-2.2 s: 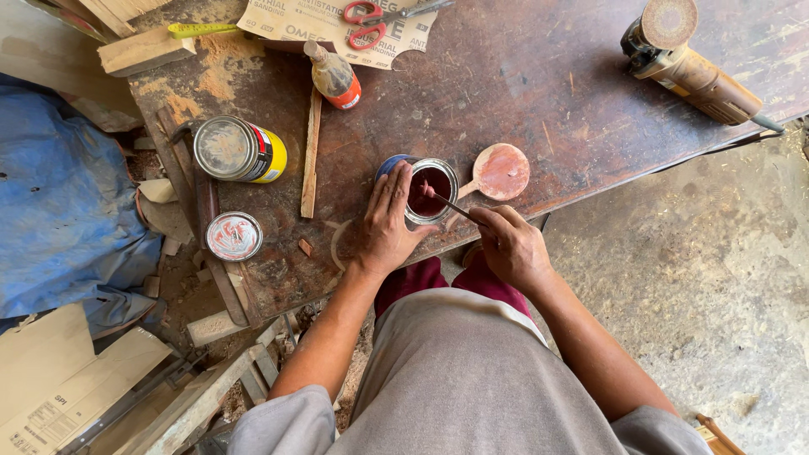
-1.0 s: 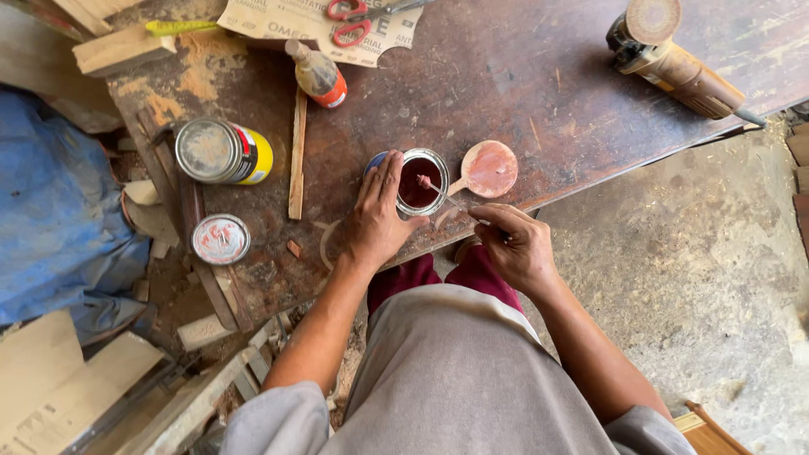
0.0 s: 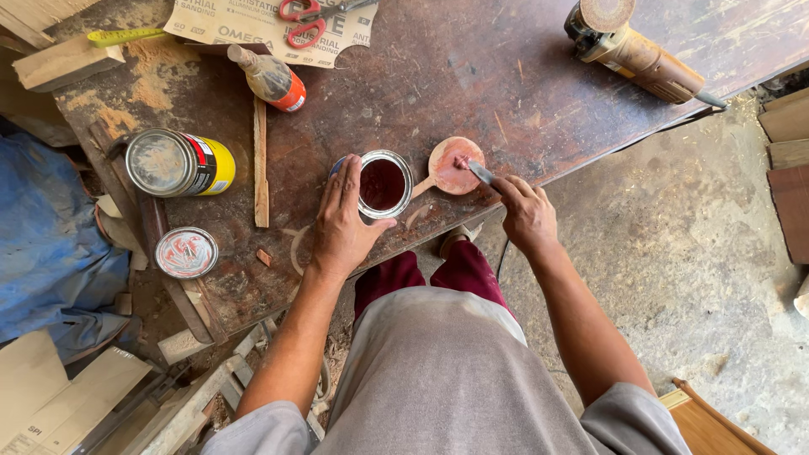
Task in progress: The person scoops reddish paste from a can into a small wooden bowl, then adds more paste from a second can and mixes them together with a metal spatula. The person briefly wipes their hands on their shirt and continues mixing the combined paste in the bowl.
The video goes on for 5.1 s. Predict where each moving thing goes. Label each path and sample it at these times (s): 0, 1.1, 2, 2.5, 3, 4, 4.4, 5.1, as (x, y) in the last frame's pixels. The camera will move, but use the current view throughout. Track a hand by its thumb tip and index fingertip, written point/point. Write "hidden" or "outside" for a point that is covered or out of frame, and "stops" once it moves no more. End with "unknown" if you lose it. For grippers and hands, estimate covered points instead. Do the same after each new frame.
blue-labelled epoxy can: (378, 183) (372, 184) (352, 186) (352, 186) (352, 186) (352, 186) (381, 196) (383, 195)
metal spatula knife with dark handle: (487, 177) (491, 189) (491, 186) (484, 187) (491, 182) (495, 220) (412, 209) hidden
left hand: (395, 225)/(356, 157) (392, 221)/(340, 159) (429, 213)/(424, 182) (428, 217)/(424, 182) (426, 222)/(424, 185) (354, 210)/(304, 160) (391, 241)/(354, 180) (398, 247)/(370, 184)
right hand: (507, 200)/(494, 181) (498, 211)/(496, 193) (499, 206)/(497, 190) (490, 205)/(489, 186) (503, 202)/(501, 180) (512, 217)/(505, 196) (436, 223)/(417, 204) (418, 233)/(408, 213)

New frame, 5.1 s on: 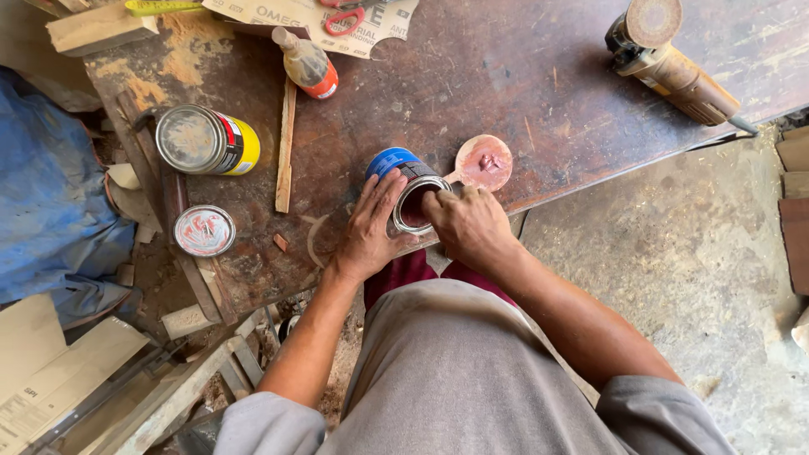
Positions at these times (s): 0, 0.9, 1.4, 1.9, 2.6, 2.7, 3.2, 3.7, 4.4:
blue-labelled epoxy can: (411, 190) (407, 191) (371, 180) (371, 180) (371, 180) (371, 180) (371, 180) (371, 180) (380, 181)
metal lid smeared with pink paste: (204, 231) (204, 231) (204, 231) (192, 217) (243, 209) (253, 205) (281, 188) (317, 182) (375, 178)
metal spatula knife with dark handle: hidden (425, 206) (418, 192) (423, 183) (410, 199) (408, 200) (415, 207) (412, 190) (507, 185)
left hand: (421, 243)/(401, 178) (415, 238)/(393, 174) (336, 223)/(298, 177) (243, 225)/(208, 193) (261, 219)/(222, 186) (269, 211)/(232, 174) (279, 206)/(255, 188) (310, 207)/(302, 208) (394, 209)/(372, 187)
right hand: (441, 231)/(434, 210) (438, 218)/(429, 191) (437, 217)/(442, 184) (445, 209)/(439, 171) (434, 210)/(417, 195) (431, 210)/(416, 195) (435, 226)/(419, 202) (432, 203)/(427, 186) (523, 211)/(525, 187)

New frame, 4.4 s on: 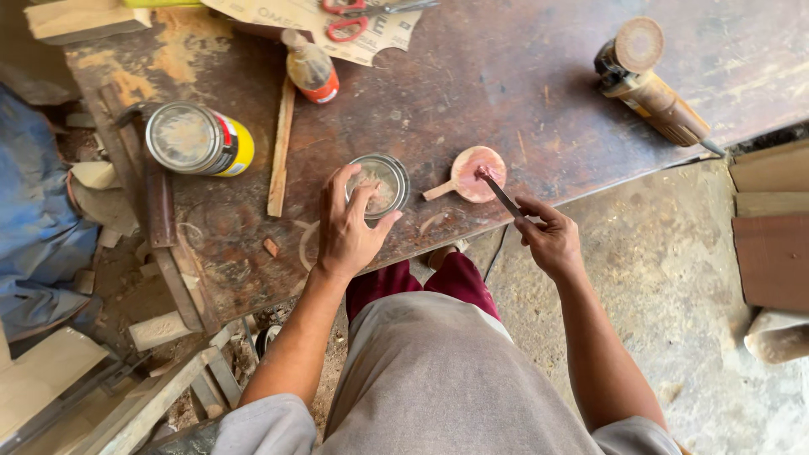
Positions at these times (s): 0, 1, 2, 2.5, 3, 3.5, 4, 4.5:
blue-labelled epoxy can: (379, 188) (410, 114) stops
metal lid smeared with pink paste: (375, 185) (410, 102) stops
metal spatula knife with dark handle: (502, 196) (529, 184) (547, 236) (555, 253) (547, 274) (553, 240) (563, 245) (562, 245)
round wooden mixing bowl with handle: (478, 174) (494, 171) (520, 197) (528, 207) stops
left hand: (394, 216)/(374, 193) (460, 194)/(458, 164) (480, 192)/(490, 183) (496, 201)/(499, 196) (503, 199)/(505, 191) (497, 202)/(497, 195) stops
right hand: (517, 221)/(519, 198) (544, 201)/(540, 176) (557, 263)/(566, 237) (555, 277)/(574, 262) (551, 285)/(562, 269) (561, 253)/(565, 234) (567, 270)/(571, 249) (573, 263)/(573, 244)

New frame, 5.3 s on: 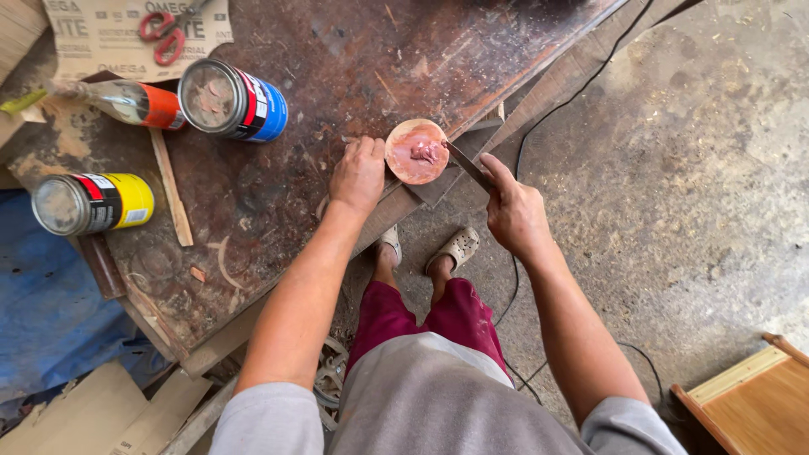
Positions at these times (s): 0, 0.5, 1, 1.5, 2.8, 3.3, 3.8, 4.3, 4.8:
metal spatula knife with dark handle: (470, 168) (462, 163) (436, 194) (444, 181) (438, 192) (431, 194) (453, 211) (445, 216) (449, 192)
left hand: (375, 159)/(377, 153) (375, 160)/(378, 150) (378, 158)/(378, 154) (376, 158)/(377, 153) (374, 156)/(376, 154) (383, 159)/(381, 159) (380, 159)/(380, 157) (382, 158)/(379, 155) (382, 177)/(381, 164)
right hand: (491, 189)/(481, 155) (495, 202)/(474, 170) (446, 224)/(450, 197) (458, 209)/(466, 187) (452, 220)/(453, 194) (443, 214)/(449, 197) (457, 235)/(461, 218) (448, 236)/(465, 208) (452, 224)/(459, 199)

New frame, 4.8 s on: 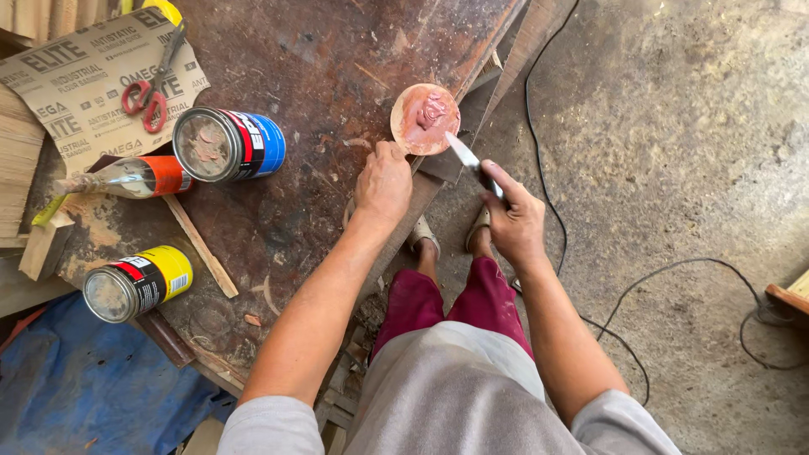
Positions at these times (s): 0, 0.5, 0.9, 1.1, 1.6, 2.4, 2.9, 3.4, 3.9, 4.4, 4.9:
metal spatula knife with dark handle: (471, 162) (477, 207) (452, 189) (502, 191) (497, 132) (489, 144) (475, 151) (478, 115) (474, 134) (486, 149) (480, 144)
right hand: (485, 194)/(486, 166) (482, 212)/(477, 189) (463, 213)/(470, 186) (519, 227)/(520, 193) (529, 145)/(504, 117) (531, 157)/(497, 141) (510, 163)/(484, 135) (527, 133)/(493, 102) (529, 144)/(488, 129) (510, 171)/(501, 145) (504, 157)/(494, 123)

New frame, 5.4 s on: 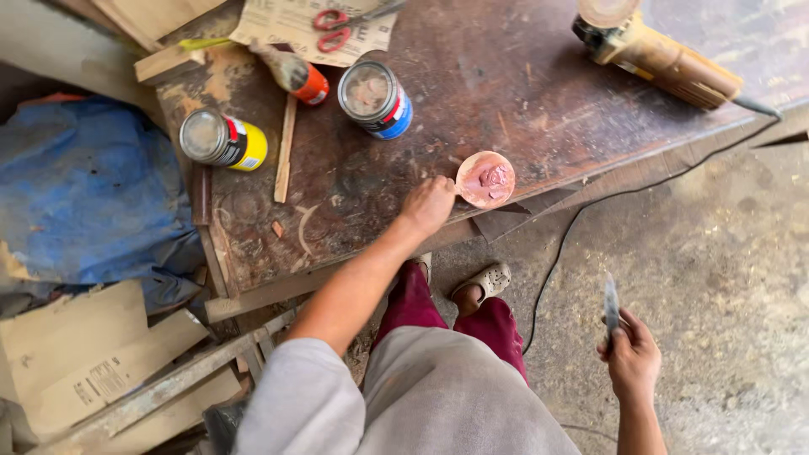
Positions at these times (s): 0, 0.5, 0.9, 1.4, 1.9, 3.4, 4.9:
blue-labelled epoxy can: (380, 105) (380, 92) (251, 218) (215, 190) stops
metal lid smeared with pink paste: (368, 90) (364, 82) (227, 210) (181, 185) (187, 190) stops
yellow-labelled epoxy can: (231, 142) (231, 142) (231, 142) (231, 142) (225, 138) (390, 178) (400, 182)
dusty grey metal lid: (204, 134) (204, 134) (204, 134) (204, 134) (198, 126) (312, 163) (312, 163)
metal spatula knife with dark handle: (612, 311) (549, 310) (556, 285) (565, 298) (619, 340) (401, 198) (401, 193)
left hand: (448, 188)/(448, 186) (399, 117)/(385, 55) (250, 232)/(246, 195) (212, 206)/(198, 169) (222, 141)/(198, 95) (375, 211)/(366, 140) (385, 230)/(388, 162)
right hand: (618, 328)/(619, 309) (552, 329)/(559, 313) (553, 306)/(558, 296) (561, 319)/(571, 304) (605, 368)/(629, 347) (426, 213)/(414, 190) (415, 223)/(402, 192)

